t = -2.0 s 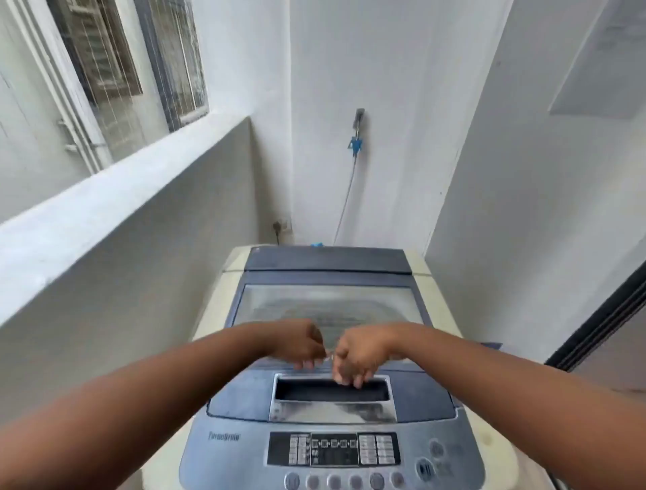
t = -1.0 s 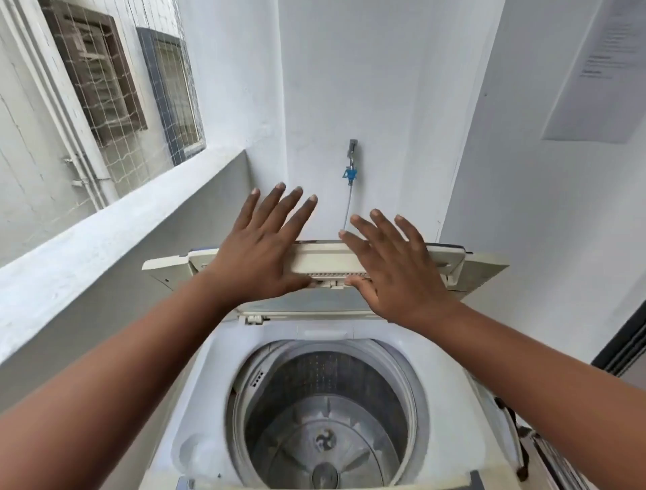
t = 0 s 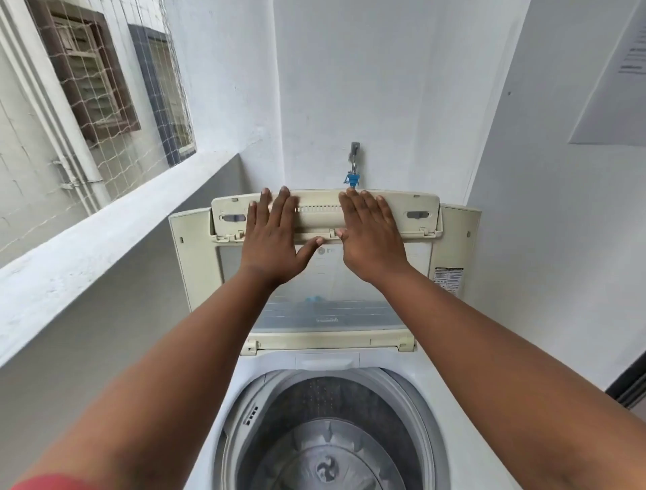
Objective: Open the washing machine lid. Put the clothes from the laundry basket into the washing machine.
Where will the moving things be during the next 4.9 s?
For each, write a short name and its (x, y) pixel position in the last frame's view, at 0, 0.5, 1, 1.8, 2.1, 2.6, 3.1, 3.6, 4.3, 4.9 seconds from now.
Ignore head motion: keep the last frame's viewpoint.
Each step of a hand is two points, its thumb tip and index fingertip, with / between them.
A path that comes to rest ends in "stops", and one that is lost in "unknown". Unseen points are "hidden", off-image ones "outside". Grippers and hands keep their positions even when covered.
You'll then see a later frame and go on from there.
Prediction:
washing machine lid: (325, 278) (325, 275) (299, 262) (299, 262) (299, 262) (299, 262) hidden hidden hidden hidden
left hand: (320, 237)/(291, 200) (320, 253)/(288, 199) (404, 321)/(363, 252) (598, 443)/(558, 388) (578, 448)/(545, 400) (536, 456)/(508, 421) (521, 484)/(496, 454) (491, 485)/(481, 478) outside/(450, 472) outside/(474, 463)
right hand: (343, 231)/(345, 197) (349, 236)/(362, 194) (466, 299)/(464, 252) (620, 434)/(602, 397) (607, 436)/(590, 407) (540, 454)/(528, 435) (506, 465)/(501, 461) (489, 469)/(497, 461) (503, 481)/(502, 479) (506, 465)/(507, 466)

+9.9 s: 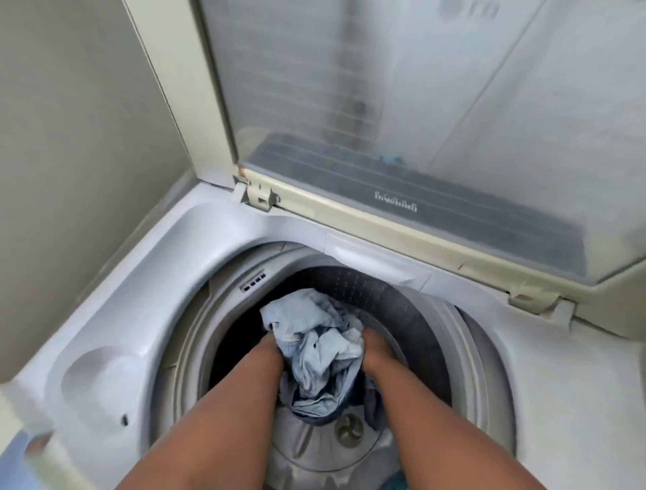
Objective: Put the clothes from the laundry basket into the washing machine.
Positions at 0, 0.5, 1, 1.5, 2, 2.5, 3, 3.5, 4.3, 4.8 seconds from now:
white garment: hidden hidden hidden (468, 386) (468, 386) (468, 386) (468, 386) (471, 380) (531, 395) outside

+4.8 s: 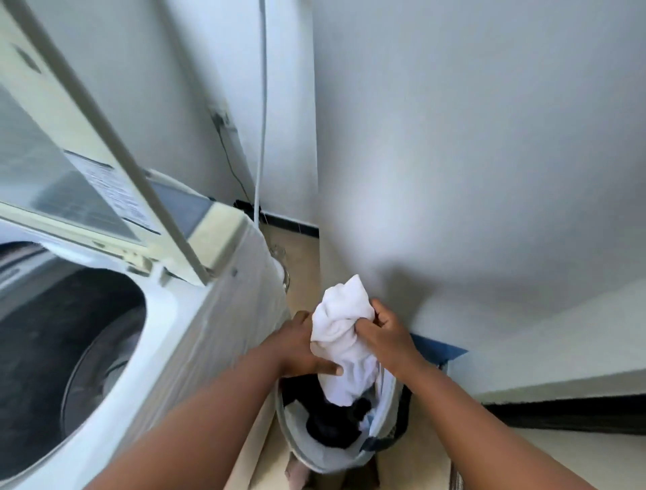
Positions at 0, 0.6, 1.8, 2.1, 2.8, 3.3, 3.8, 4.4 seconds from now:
white garment: (343, 333) hidden outside (26, 375) (57, 433) stops
left hand: (348, 368)/(333, 316) (136, 332)/(183, 329) outside (37, 353)/(40, 369) (63, 397)/(82, 340) (19, 411)/(31, 314) (241, 434)/(244, 334) (313, 418)/(307, 352)

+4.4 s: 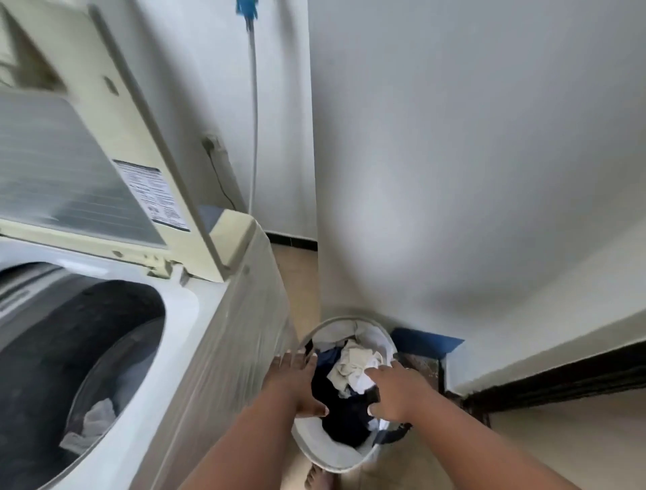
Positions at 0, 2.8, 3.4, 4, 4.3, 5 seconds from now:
dark brown garment: (345, 412) (282, 319) hidden outside (31, 324) (114, 389)
left hand: (329, 406)/(315, 347) (240, 260)/(272, 292) unknown
right hand: (369, 403)/(367, 367) (253, 339)/(268, 317) unknown

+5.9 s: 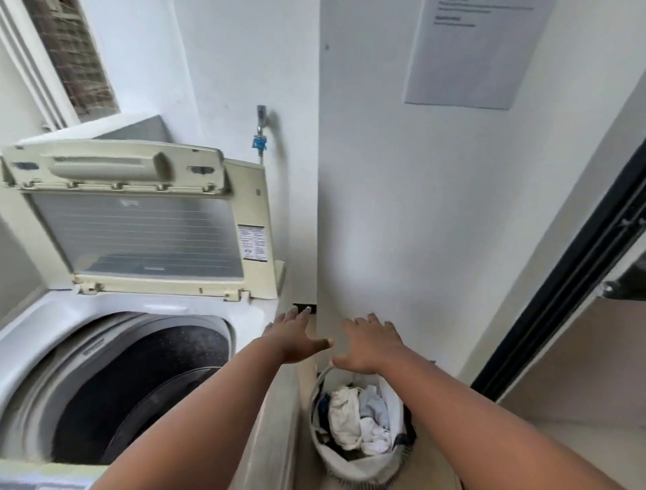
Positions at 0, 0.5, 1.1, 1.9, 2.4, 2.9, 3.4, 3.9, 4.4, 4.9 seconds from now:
white shirt: (348, 419) (348, 419) (348, 419) (347, 416) (359, 407) (389, 340) (338, 244) (120, 255) (140, 369) (124, 403)
left hand: (333, 341)/(307, 303) (354, 383)/(335, 355) (352, 413)/(340, 382) (343, 413)/(343, 402) (363, 381)/(358, 388) (376, 317)/(368, 315) (316, 238)/(312, 253) (101, 243)/(123, 254) (126, 342)/(128, 348) (133, 361)/(125, 359)
right hand: (334, 357)/(343, 320) (367, 382)/(372, 365) (359, 425)/(359, 418) (354, 435)/(350, 429) (363, 430)/(369, 422) (395, 346)/(388, 347) (361, 227)/(321, 232) (156, 239)/(135, 257) (152, 338)/(162, 341) (171, 356)/(186, 344)

